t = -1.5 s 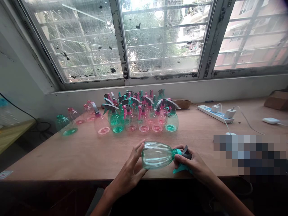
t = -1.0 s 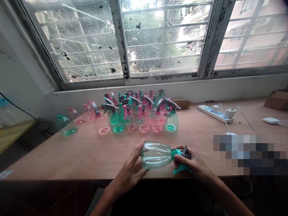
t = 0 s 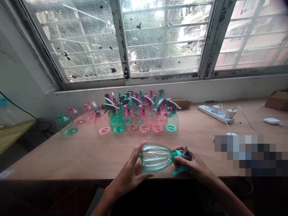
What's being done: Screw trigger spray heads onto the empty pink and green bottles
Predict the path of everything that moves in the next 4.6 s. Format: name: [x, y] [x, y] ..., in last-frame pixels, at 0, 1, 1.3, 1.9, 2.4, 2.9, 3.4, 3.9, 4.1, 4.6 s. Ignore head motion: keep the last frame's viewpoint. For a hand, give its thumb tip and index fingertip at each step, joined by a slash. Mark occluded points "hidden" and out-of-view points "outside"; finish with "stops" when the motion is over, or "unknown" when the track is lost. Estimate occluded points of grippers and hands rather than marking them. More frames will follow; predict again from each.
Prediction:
left hand: [149, 173]/[143, 142] [151, 175]/[141, 141] [148, 171]/[143, 142] [150, 174]/[142, 141] [151, 174]/[141, 140] [151, 179]/[142, 142] [151, 177]/[141, 141] [150, 174]/[142, 141] [147, 169]/[144, 142] [147, 168]/[142, 141]

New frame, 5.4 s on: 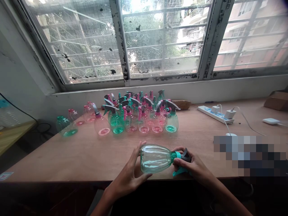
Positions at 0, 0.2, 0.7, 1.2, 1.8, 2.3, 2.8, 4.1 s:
left hand: [148, 172]/[141, 141] [145, 169]/[142, 143] [148, 172]/[141, 142] [150, 175]/[142, 143] [152, 180]/[144, 143] [150, 176]/[143, 142] stops

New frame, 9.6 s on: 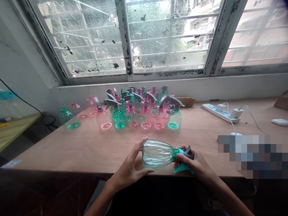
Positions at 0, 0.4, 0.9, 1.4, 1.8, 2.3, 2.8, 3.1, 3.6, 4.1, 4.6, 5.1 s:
left hand: [151, 170]/[146, 139] [151, 169]/[145, 138] [151, 169]/[144, 138] [151, 169]/[143, 137] [149, 167]/[145, 138] [151, 169]/[144, 137] [149, 169]/[146, 140] [150, 169]/[146, 138] [149, 164]/[146, 139] [150, 165]/[145, 139] [148, 166]/[146, 139] [150, 169]/[146, 138]

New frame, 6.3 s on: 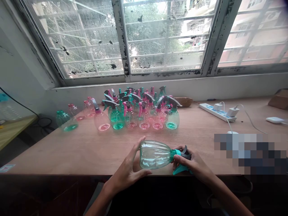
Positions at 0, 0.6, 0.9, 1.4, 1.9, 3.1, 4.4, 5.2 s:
left hand: [150, 170]/[142, 138] [147, 165]/[143, 138] [148, 165]/[143, 138] [148, 165]/[144, 140] [149, 171]/[145, 141] [149, 168]/[142, 138] [148, 164]/[143, 138] [148, 165]/[143, 140]

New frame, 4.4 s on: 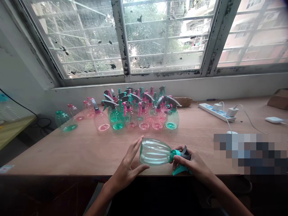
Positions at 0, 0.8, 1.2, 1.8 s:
left hand: [147, 164]/[143, 139] [148, 165]/[143, 140] [149, 171]/[141, 138] [148, 173]/[142, 140]

